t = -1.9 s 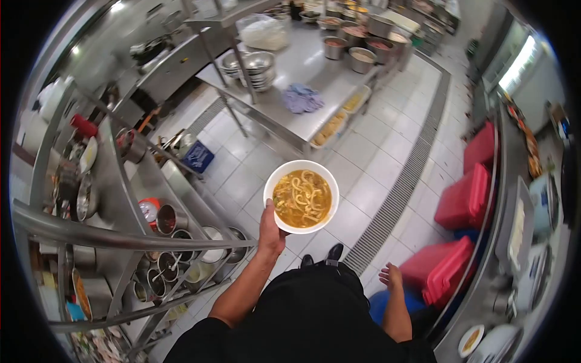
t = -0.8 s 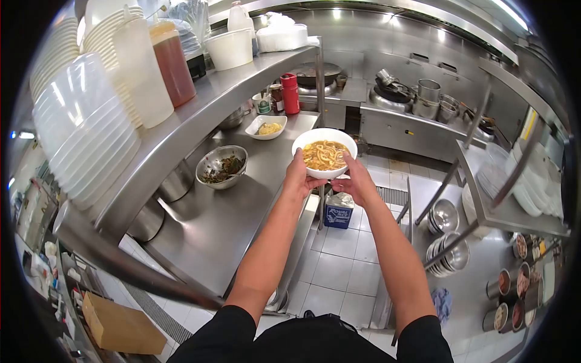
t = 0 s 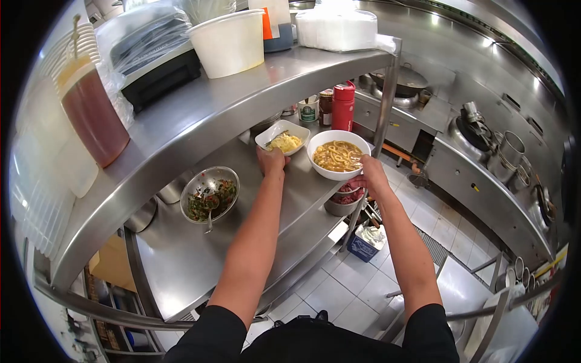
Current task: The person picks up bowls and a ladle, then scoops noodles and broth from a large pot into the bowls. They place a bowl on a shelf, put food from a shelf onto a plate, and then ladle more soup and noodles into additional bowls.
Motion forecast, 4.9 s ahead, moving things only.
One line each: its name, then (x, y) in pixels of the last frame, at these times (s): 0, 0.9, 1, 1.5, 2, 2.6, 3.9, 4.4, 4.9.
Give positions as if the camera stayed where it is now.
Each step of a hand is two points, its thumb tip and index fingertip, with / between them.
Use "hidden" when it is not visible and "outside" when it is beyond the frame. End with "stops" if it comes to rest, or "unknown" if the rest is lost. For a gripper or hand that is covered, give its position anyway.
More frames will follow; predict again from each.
white bowl of noodle soup: (339, 155) (281, 179) hidden hidden hidden hidden hidden hidden hidden
square white dish of scrambled egg: (283, 139) (235, 167) (235, 167) hidden hidden hidden hidden hidden hidden

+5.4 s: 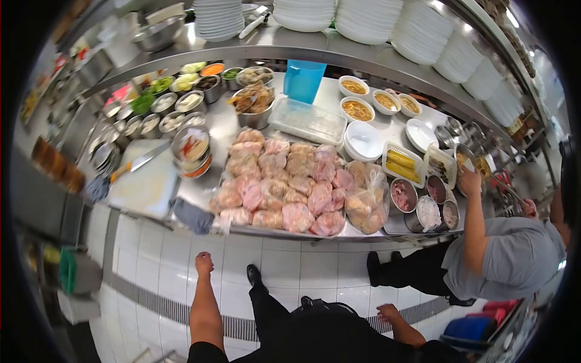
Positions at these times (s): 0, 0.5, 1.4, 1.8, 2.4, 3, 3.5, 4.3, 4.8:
round white plate: hidden hidden hidden hidden (407, 315) (465, 352) (470, 299) (507, 322) (511, 341)
left hand: (208, 252)/(208, 251) (210, 219)/(208, 220) (199, 227)/(195, 226) (220, 242)/(214, 238) (406, 311)/(406, 306) (471, 346)/(468, 344) (474, 296)/(472, 294) (510, 315)/(507, 317) (517, 316)/(514, 318)
right hand: (376, 306)/(377, 307) (350, 325)/(349, 325) (344, 336)/(339, 336) outside outside outside outside (507, 329)/(506, 329) (510, 345)/(508, 346)

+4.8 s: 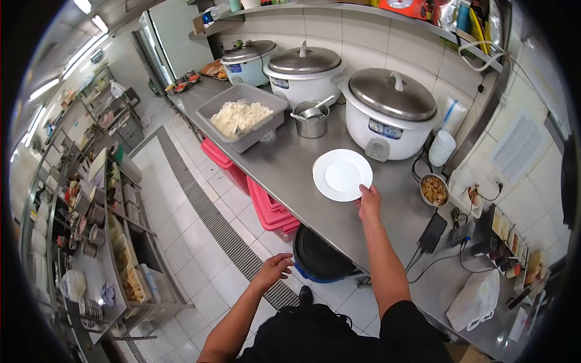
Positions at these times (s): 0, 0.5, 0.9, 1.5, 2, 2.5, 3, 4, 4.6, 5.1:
square white dish of egg and fish: hidden outside outside outside outside (344, 45) (341, 174) (341, 168) stops
left hand: (289, 258)/(292, 254) (304, 90)/(313, 91) outside outside outside (331, 31)/(331, 36) (332, 155)/(331, 159) outside outside (271, 0)/(270, 1)
right hand: (359, 183)/(360, 179) (356, 182)/(358, 183) (379, 215)/(383, 216) (338, 242)/(344, 244) (323, 256)/(327, 258) (347, 223)/(350, 223) (359, 219)/(361, 217) outside outside outside

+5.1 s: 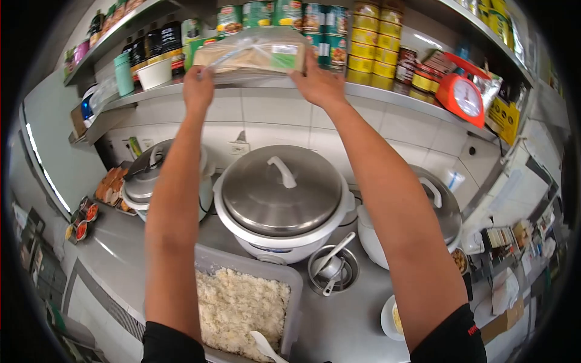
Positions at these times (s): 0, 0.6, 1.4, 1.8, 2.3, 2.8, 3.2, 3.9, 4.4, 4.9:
white bowl of noodle soup: hidden hidden hidden (400, 137) (362, 71) (344, 56) hidden hidden hidden hidden
round white plate: (392, 319) (392, 319) (415, 299) (419, 124) (366, 55) (339, 42) hidden hidden hidden hidden
square white dish of egg and fish: (409, 312) (409, 312) (429, 283) (426, 99) (368, 46) (336, 32) hidden hidden hidden hidden
left hand: (213, 67)/(207, 69) (377, 299)/(381, 291) (408, 289)/(406, 277) (428, 112)/(417, 107) (354, 46)/(351, 44) (310, 43)/(309, 36) (370, 76)/(369, 85) outside (426, 362)/outside (509, 337)/(507, 337)
right hand: (295, 69)/(314, 49) (465, 307)/(460, 301) (442, 305)/(441, 292) (480, 135)/(462, 132) (404, 58)/(398, 63) (389, 280)/(382, 280) outside unknown

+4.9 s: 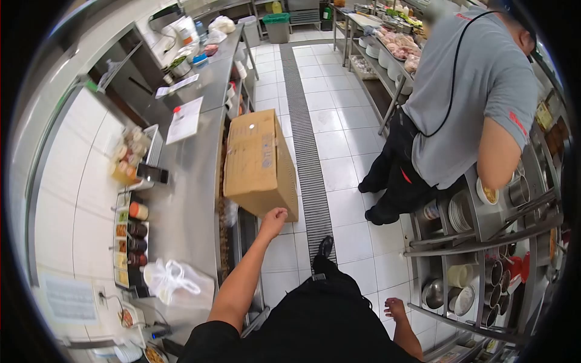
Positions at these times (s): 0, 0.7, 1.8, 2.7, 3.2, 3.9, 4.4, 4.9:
left hand: (285, 211)/(285, 209) (312, 126)/(313, 127) (362, 47)/(361, 49) (375, 56)/(375, 57) (373, 48)/(374, 49) (364, 41)/(366, 42) unknown
right hand: (385, 300)/(385, 299) (382, 229)/(378, 233) (376, 111)/(375, 115) (349, 74)/(346, 77) (351, 67)/(350, 70) (356, 61)/(356, 65) unknown

